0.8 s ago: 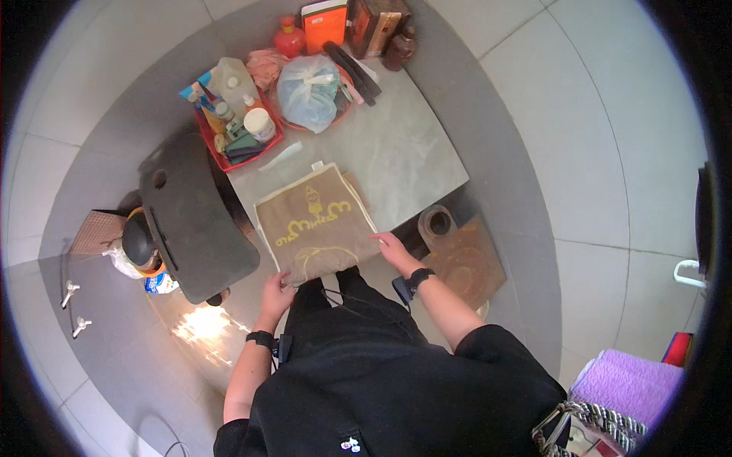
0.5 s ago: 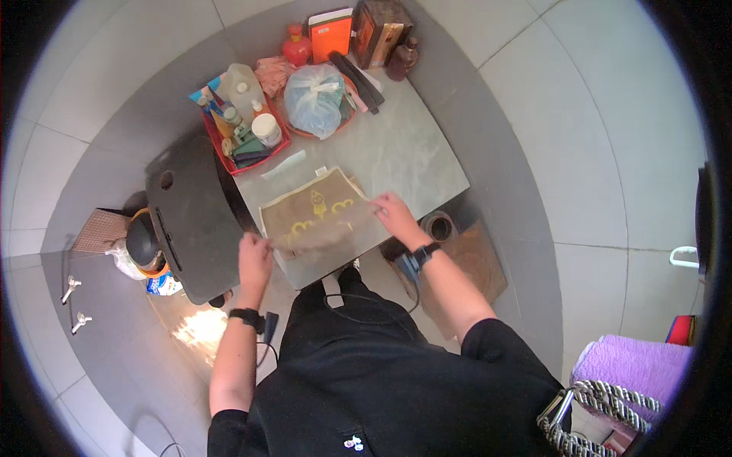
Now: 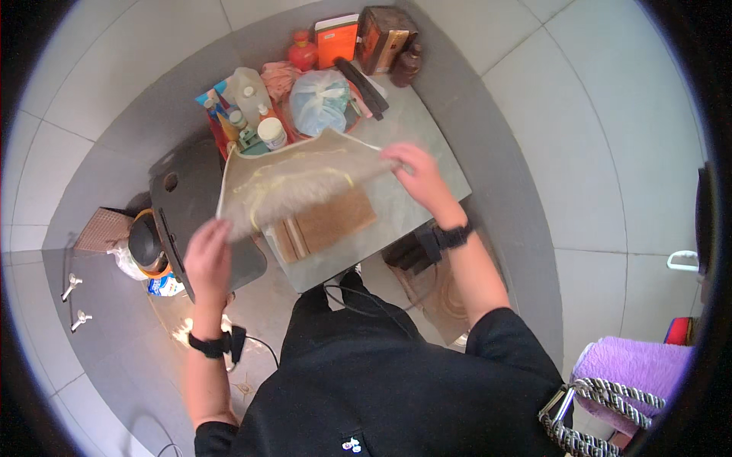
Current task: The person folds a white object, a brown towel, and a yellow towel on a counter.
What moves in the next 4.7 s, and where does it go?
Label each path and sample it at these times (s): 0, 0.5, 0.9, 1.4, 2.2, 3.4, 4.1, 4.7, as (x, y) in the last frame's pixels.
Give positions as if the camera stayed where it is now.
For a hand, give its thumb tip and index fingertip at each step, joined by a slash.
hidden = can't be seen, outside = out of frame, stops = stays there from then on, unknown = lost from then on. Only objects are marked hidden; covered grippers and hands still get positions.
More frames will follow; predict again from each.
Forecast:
brown towel with yellow print: (303, 183) (328, 226) (318, 209) (318, 208) (325, 219) (324, 233) stops
left hand: (223, 242)/(228, 223) (302, 285)/(306, 277) (270, 228)/(268, 227) (291, 246)/(294, 227) (305, 265)/(301, 244) (249, 345)/(240, 335) (259, 396)/(253, 383) (307, 422)/(303, 409)
right hand: (399, 167)/(387, 154) (396, 246)/(390, 241) (366, 190)/(366, 183) (357, 208)/(370, 201) (371, 221)/(375, 211) (372, 239)/(370, 230) unknown

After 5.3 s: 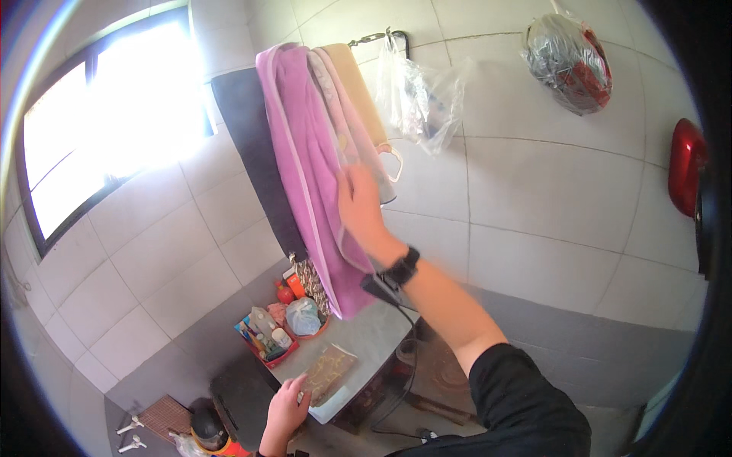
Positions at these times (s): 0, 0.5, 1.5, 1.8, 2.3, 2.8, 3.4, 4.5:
purple towel: (315, 177) (374, 351) (310, 417) (314, 449) (324, 448) (320, 433) (309, 410) (314, 403)
left hand: (311, 393)/(306, 378) (378, 355)/(364, 329) (269, 422)/(268, 412) (264, 437)/(261, 430) outside (257, 453)/(259, 453) (232, 429)/(240, 427) (241, 419)/(232, 407)
right hand: (345, 174)/(346, 174) (384, 347)/(379, 343) (356, 389)/(353, 399) (342, 428)/(336, 435) (343, 400)/(341, 403) (335, 388)/(334, 388) (334, 346)/(333, 348) (325, 350)/(318, 334)

